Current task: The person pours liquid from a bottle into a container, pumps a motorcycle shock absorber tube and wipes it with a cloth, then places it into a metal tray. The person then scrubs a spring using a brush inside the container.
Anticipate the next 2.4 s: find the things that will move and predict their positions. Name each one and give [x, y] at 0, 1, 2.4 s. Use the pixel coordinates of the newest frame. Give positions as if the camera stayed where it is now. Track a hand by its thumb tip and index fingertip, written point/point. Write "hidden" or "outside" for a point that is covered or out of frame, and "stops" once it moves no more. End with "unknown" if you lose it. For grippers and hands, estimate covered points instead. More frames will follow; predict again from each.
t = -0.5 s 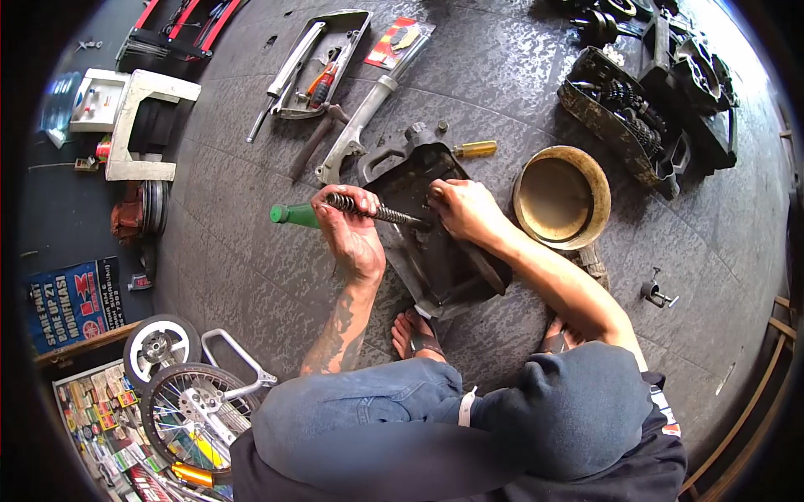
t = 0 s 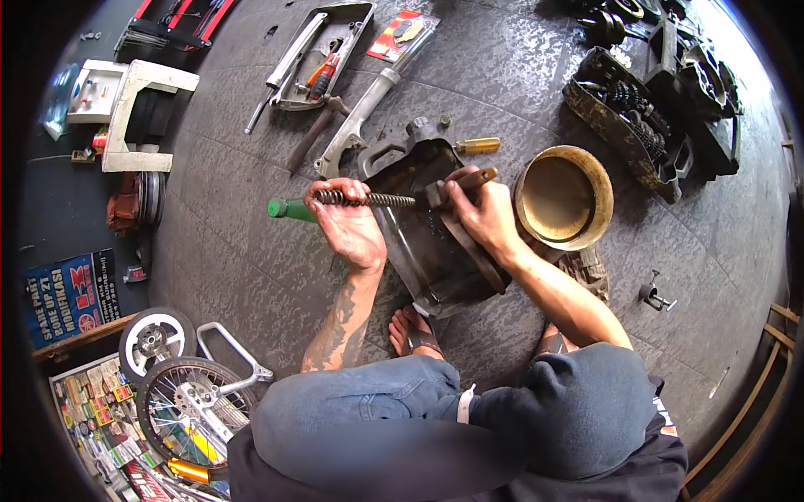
wooden-handled brush: [457, 186] [446, 189] [440, 182]
left hand: [311, 207]/[327, 186] [336, 203]/[330, 202] [355, 198]/[342, 179]

